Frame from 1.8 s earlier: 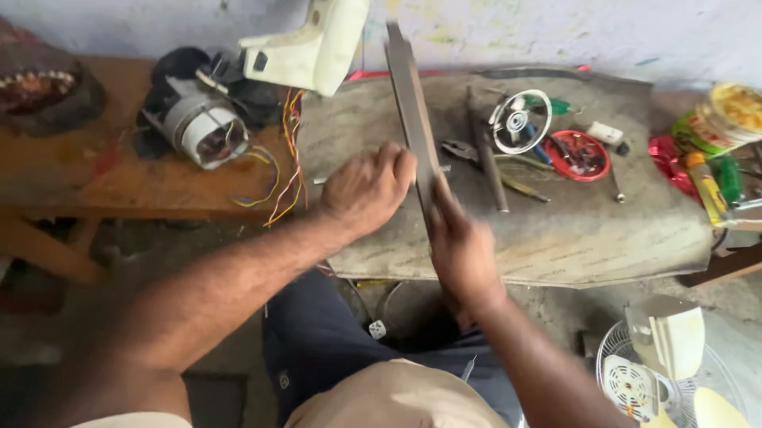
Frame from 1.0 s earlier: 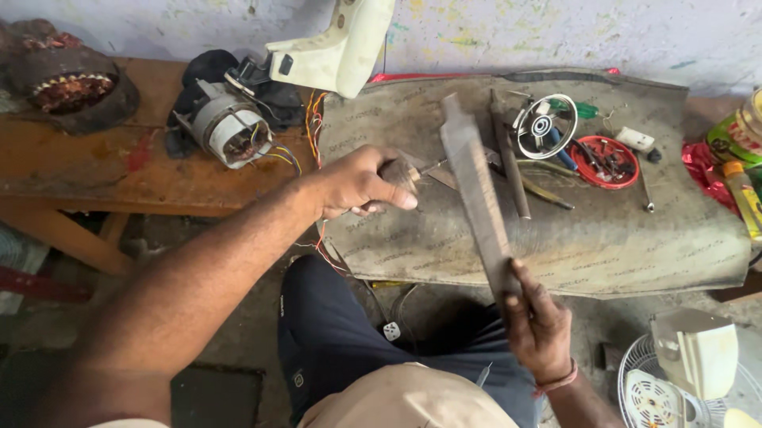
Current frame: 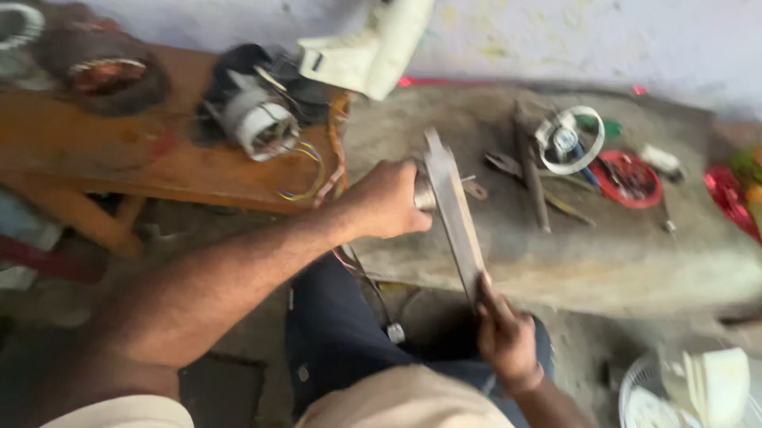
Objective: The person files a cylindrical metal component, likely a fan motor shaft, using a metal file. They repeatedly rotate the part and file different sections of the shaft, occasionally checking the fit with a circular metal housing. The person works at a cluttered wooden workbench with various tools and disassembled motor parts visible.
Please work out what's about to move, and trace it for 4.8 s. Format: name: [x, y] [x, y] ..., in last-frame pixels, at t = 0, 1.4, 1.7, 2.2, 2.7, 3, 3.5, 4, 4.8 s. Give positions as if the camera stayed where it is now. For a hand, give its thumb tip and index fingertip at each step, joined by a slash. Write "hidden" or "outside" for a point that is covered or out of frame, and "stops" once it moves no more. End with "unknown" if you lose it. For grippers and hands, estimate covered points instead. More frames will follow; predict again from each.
long flat metal file: [456, 220] [664, 251] [663, 224] [644, 198] [659, 209] stops
motor rotor with steel shaft: [424, 190] [403, 190] [406, 190] [423, 159] [556, 161] [590, 176] [584, 192] [456, 179] [447, 155]
round spoked metal motor end housing: [569, 140] [569, 140] [569, 140] [569, 140] [569, 140] [569, 129] [549, 116] [434, 136] [434, 135]
left hand: [422, 213]/[408, 179] [431, 211]/[400, 167] [436, 212]/[407, 169] [447, 147]/[436, 152] [550, 147]/[551, 157] [541, 109]/[523, 115] [539, 97]/[532, 93] [417, 123]/[414, 105] [430, 134]/[419, 109]
right hand: [478, 288]/[471, 256] [672, 246]/[652, 249] [648, 225]/[628, 239] [621, 206]/[644, 219] [541, 177]/[550, 158] [580, 187]/[587, 171] [564, 206]/[596, 194] [447, 194]/[472, 177] [451, 171]/[452, 154]

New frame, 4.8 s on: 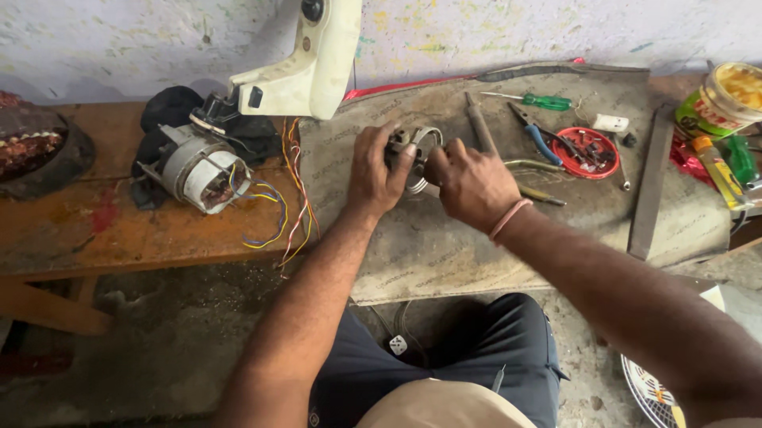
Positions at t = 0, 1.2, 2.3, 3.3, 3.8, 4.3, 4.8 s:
right hand: [441, 182]/[438, 165] [434, 140]/[454, 140] [495, 154]/[503, 166] [493, 156]/[503, 173] [497, 144]/[494, 181] [495, 151]/[501, 169] [494, 169]/[500, 167]

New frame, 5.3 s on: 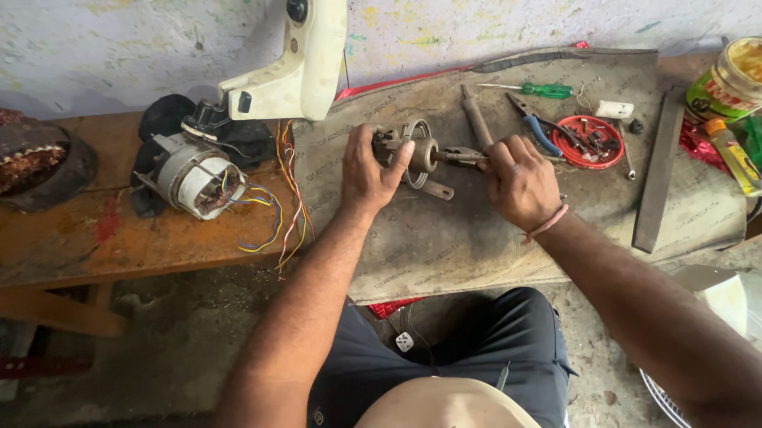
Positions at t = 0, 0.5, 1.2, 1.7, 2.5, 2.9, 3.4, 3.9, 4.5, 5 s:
motor rotor with steel shaft: [424, 155] [424, 154] [423, 154] [423, 155] [423, 153] [423, 155] [433, 153] [513, 198] [364, 187] [347, 185]
round spoked metal motor end housing: [412, 151] [411, 152] [410, 152] [410, 151] [411, 151] [410, 151] [410, 150] [445, 118] [412, 116] [412, 116]
left hand: [410, 146]/[382, 132] [412, 148]/[389, 132] [412, 149]/[387, 135] [415, 153]/[392, 130] [415, 152]/[392, 133] [414, 152]/[390, 132] [413, 152]/[391, 132] [440, 107]/[421, 108] [388, 194]/[373, 184] [345, 179]/[350, 186]
right hand: [488, 165]/[492, 158] [488, 154]/[496, 153] [486, 156]/[493, 154] [471, 163]/[476, 155] [466, 159]/[473, 153] [469, 143]/[474, 159] [467, 151]/[479, 158] [550, 214]/[545, 229] [421, 121]/[408, 126] [377, 161]/[369, 158]

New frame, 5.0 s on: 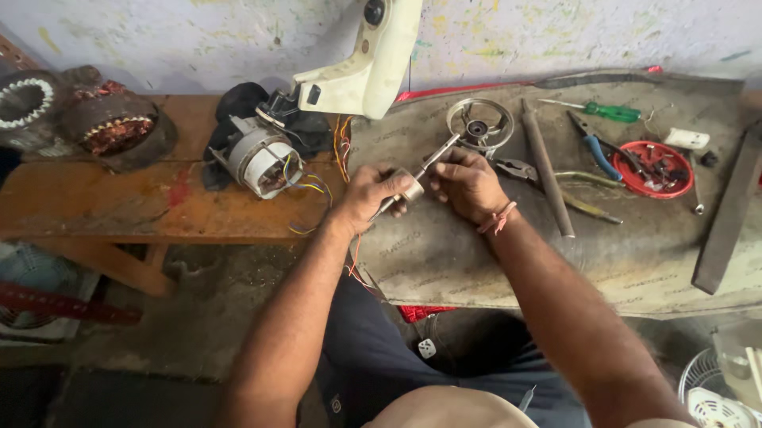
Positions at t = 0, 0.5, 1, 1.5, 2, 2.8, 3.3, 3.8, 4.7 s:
motor rotor with steel shaft: [405, 185] [409, 194] [408, 194] [408, 193] [406, 193] [404, 195] [409, 156] [413, 162] [431, 181]
left hand: [405, 180]/[408, 187] [413, 195]/[412, 189] [414, 199]/[416, 188] [413, 199]/[414, 190] [413, 199]/[415, 188] [403, 196]/[409, 191] [407, 152]/[410, 145] [410, 162]/[410, 156] [427, 185]/[428, 169]
right hand: [438, 166]/[430, 162] [433, 186]/[428, 175] [440, 180]/[441, 164] [438, 183]/[436, 168] [453, 165]/[450, 159] [485, 147]/[487, 142] [457, 202]/[458, 190] [461, 198]/[465, 185] [454, 208]/[465, 195]

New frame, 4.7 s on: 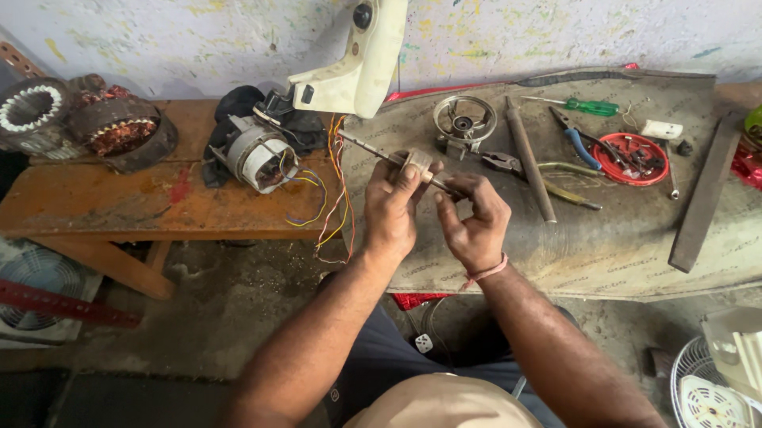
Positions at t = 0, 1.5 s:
motor rotor with steel shaft: [416, 166] [431, 175]
right hand: [437, 192]/[447, 178] [427, 195]/[448, 161]

